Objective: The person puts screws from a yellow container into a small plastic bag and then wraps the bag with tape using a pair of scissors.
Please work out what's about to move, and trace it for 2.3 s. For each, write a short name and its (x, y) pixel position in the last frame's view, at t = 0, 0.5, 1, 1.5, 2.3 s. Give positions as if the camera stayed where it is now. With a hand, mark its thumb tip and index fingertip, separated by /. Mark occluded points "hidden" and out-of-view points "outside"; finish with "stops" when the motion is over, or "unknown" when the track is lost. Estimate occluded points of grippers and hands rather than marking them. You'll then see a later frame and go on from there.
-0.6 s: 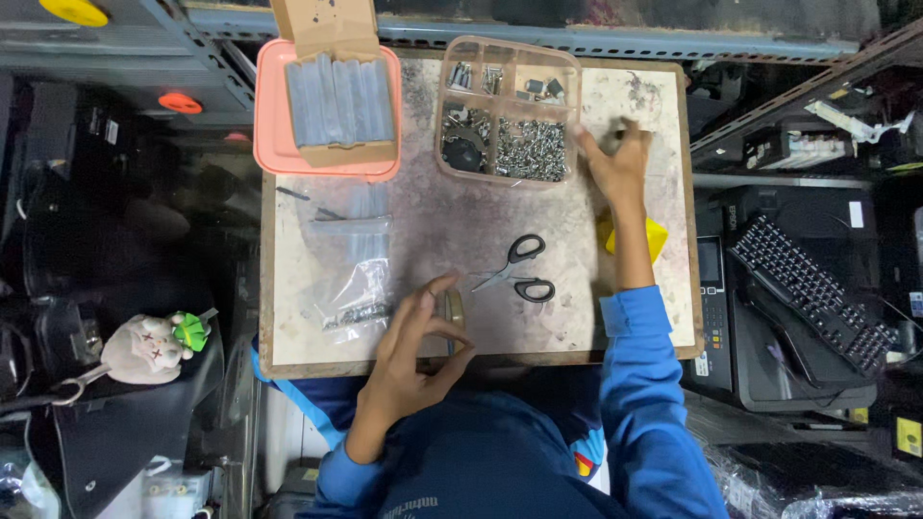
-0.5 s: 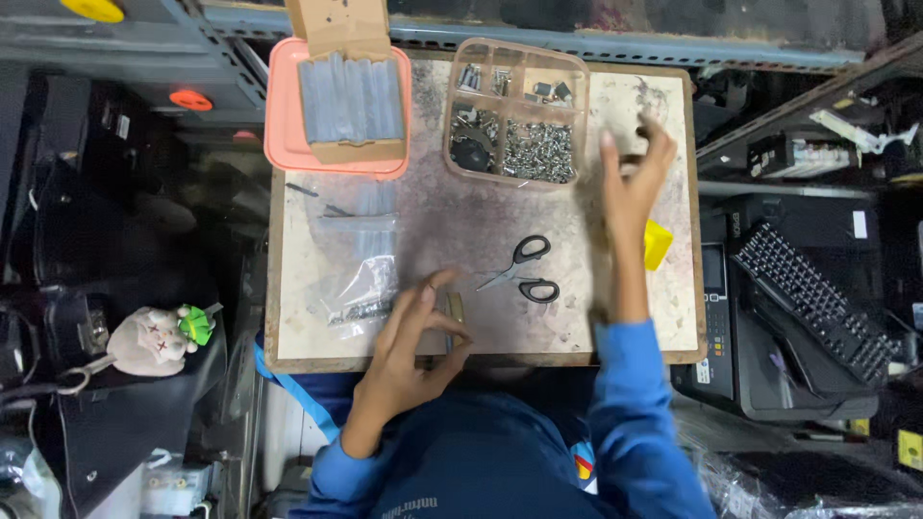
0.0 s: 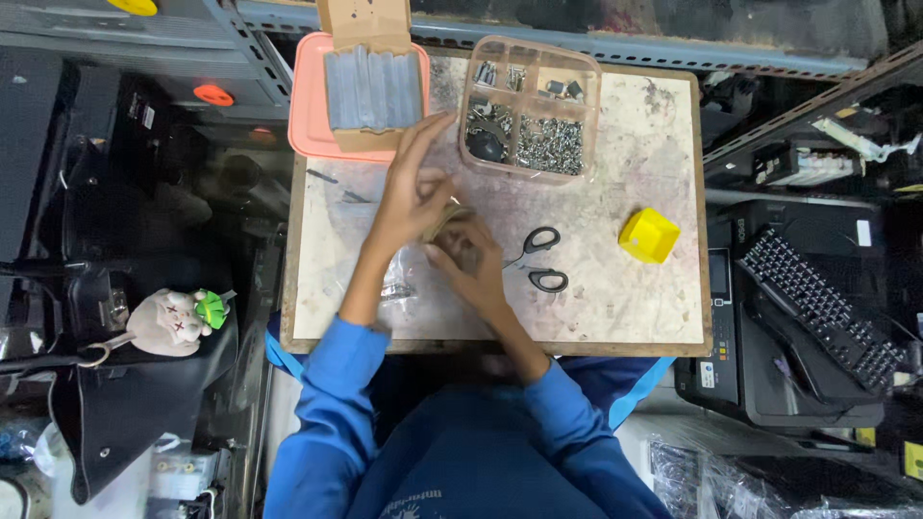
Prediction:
roll of tape: (448, 221) (450, 184) (454, 187) (455, 188) (478, 204)
left hand: (455, 177)/(457, 116) (477, 130)/(481, 73) (485, 145)/(496, 79) (477, 143)/(501, 85) (303, 254)/(306, 263)
right hand: (426, 244)/(436, 225) (439, 198)/(441, 201) (464, 183)/(465, 193) (469, 181)/(466, 190) (498, 216)/(494, 210)

